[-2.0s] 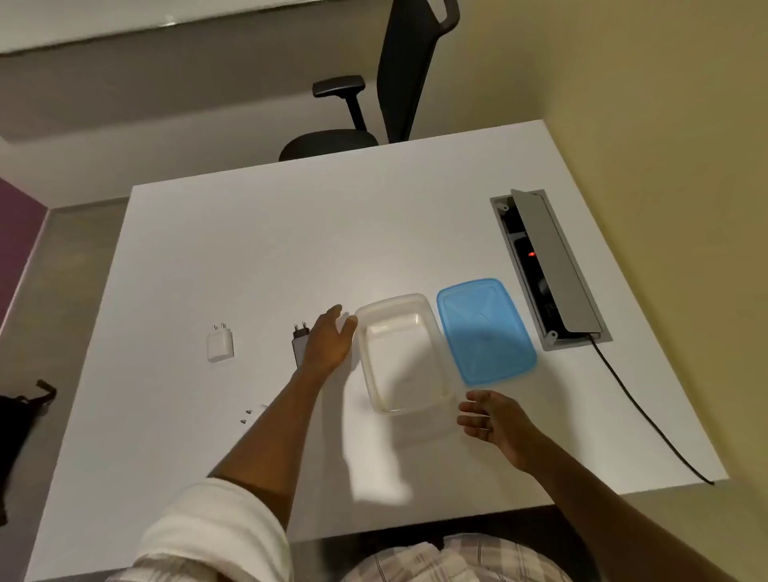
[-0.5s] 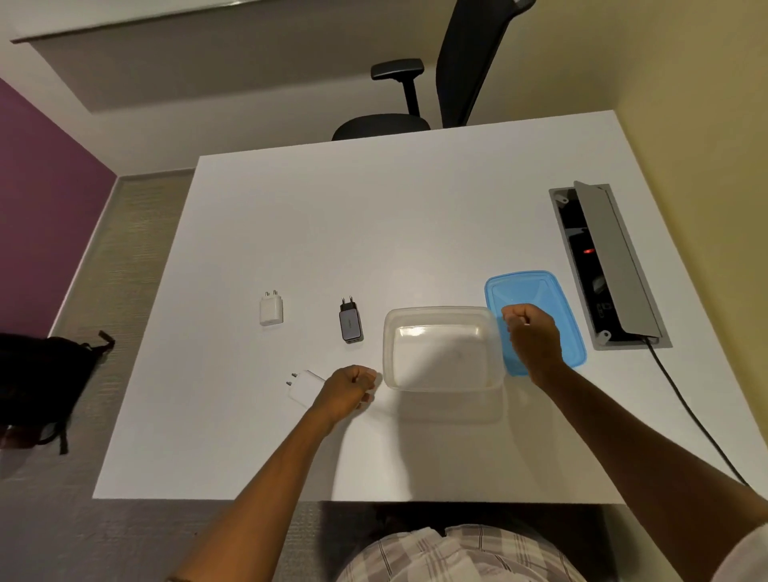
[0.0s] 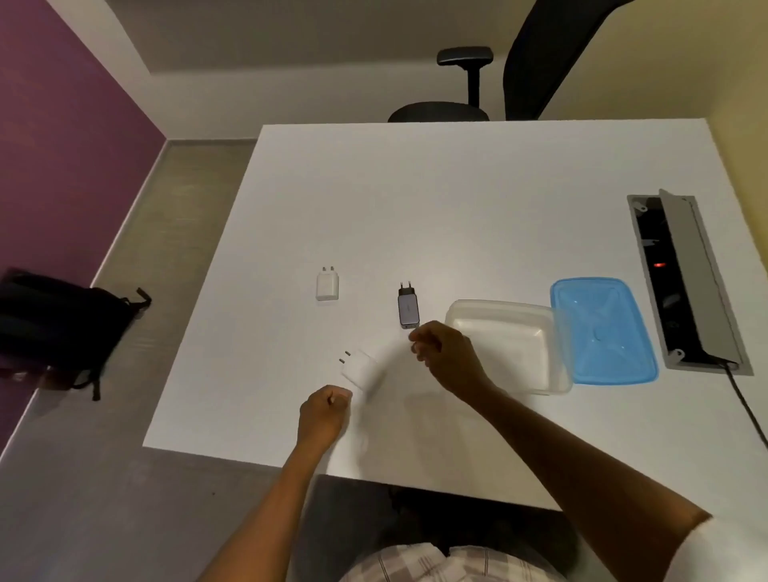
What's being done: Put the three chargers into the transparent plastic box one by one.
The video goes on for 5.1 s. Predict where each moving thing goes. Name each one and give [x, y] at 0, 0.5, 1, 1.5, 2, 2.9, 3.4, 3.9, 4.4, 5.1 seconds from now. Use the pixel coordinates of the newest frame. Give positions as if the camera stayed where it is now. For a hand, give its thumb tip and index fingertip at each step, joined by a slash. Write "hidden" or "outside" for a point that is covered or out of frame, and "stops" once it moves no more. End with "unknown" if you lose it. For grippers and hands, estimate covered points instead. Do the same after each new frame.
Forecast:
large white charger: [360, 370] [350, 370] [375, 372] [467, 335] [459, 342] stops
black and gray charger: [408, 307] [408, 307] [408, 307] [408, 307] [408, 307] [408, 307] [403, 305] [395, 300] [496, 345] [489, 345]
left hand: [339, 395]/[352, 400] [335, 403]/[317, 371] [356, 389]/[337, 360] [379, 373]/[359, 347] stops
right hand: [423, 346]/[412, 342] [364, 391]/[351, 350] [372, 395]/[378, 350] [452, 362]/[482, 316] [449, 368]/[470, 330] [424, 321]/[425, 284] [401, 310]/[403, 291] [392, 324]/[400, 286] [486, 370]/[496, 334] [484, 373]/[489, 334]

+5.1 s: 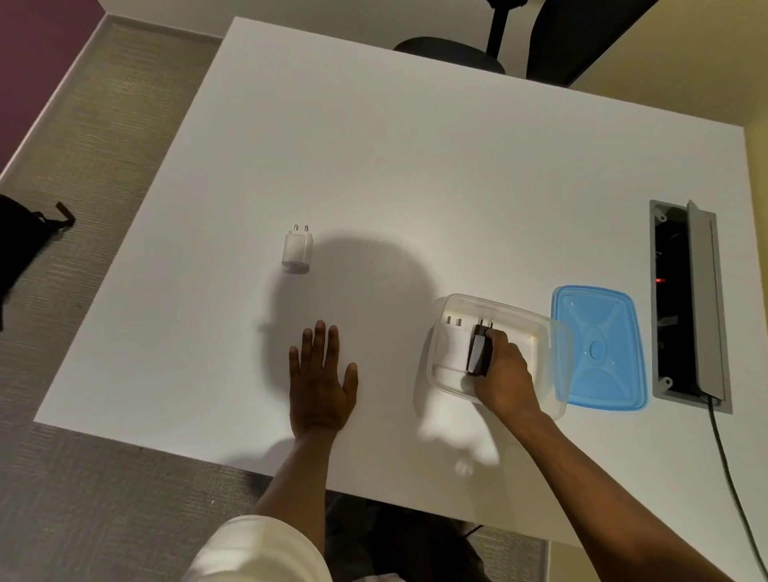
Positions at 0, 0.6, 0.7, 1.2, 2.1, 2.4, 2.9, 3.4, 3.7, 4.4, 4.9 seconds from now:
small white charger: [296, 250] [296, 250] [296, 250] [293, 249] [342, 321] [425, 326] [512, 360] [499, 362] stops
left hand: [350, 365]/[329, 330] [333, 361]/[313, 326] [309, 353]/[287, 319] [290, 337]/[266, 307] [286, 338]/[264, 308] [321, 350]/[297, 317] [394, 356]/[374, 321] [394, 356]/[374, 319] [393, 356]/[373, 320] [390, 354]/[373, 325] [504, 306]/[506, 308]
right hand: [472, 383]/[483, 338] [461, 343]/[470, 308] [425, 327]/[431, 291] [284, 260]/[311, 228] [337, 345]/[347, 306] [418, 354]/[441, 310] [504, 382]/[525, 346] [502, 383]/[504, 345] [500, 387]/[507, 343] [569, 370]/[586, 348] [647, 396]/[639, 393]

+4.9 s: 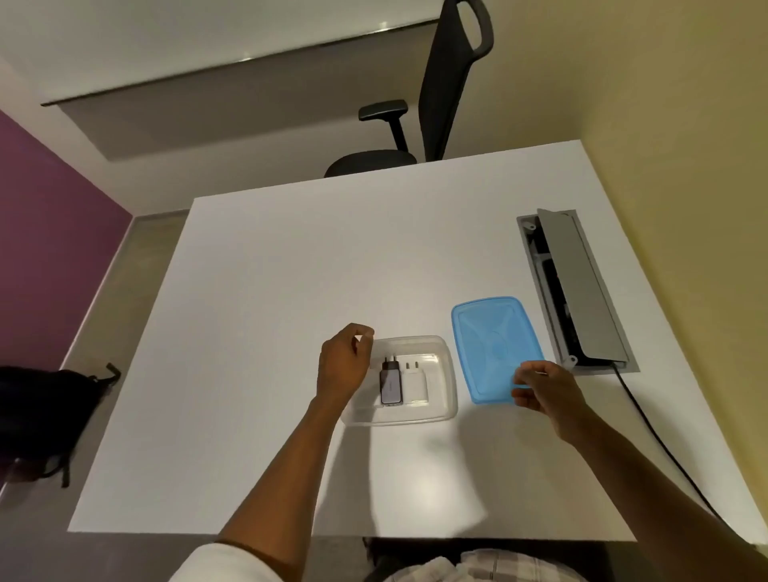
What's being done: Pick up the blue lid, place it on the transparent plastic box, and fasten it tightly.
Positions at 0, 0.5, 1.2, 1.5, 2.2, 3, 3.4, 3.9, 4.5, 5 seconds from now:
blue plastic lid: [498, 349] [498, 349] [499, 348] [504, 334] [439, 334] [394, 379] stops
left hand: [364, 336]/[372, 337] [465, 306]/[457, 311] [474, 302]/[455, 310] [476, 287]/[459, 303] [365, 293]/[385, 297] [355, 393]/[339, 356] [359, 391]/[340, 357] [357, 395]/[342, 389] [342, 355]/[343, 359] [348, 343]/[347, 355]
right hand: [516, 374]/[517, 374] [555, 399]/[550, 405] [561, 371]/[552, 376] [563, 359]/[555, 364] [498, 365]/[503, 359] [450, 422]/[446, 387] [444, 410]/[444, 385] [442, 404]/[453, 408] [440, 345]/[452, 360] [436, 337]/[440, 345]

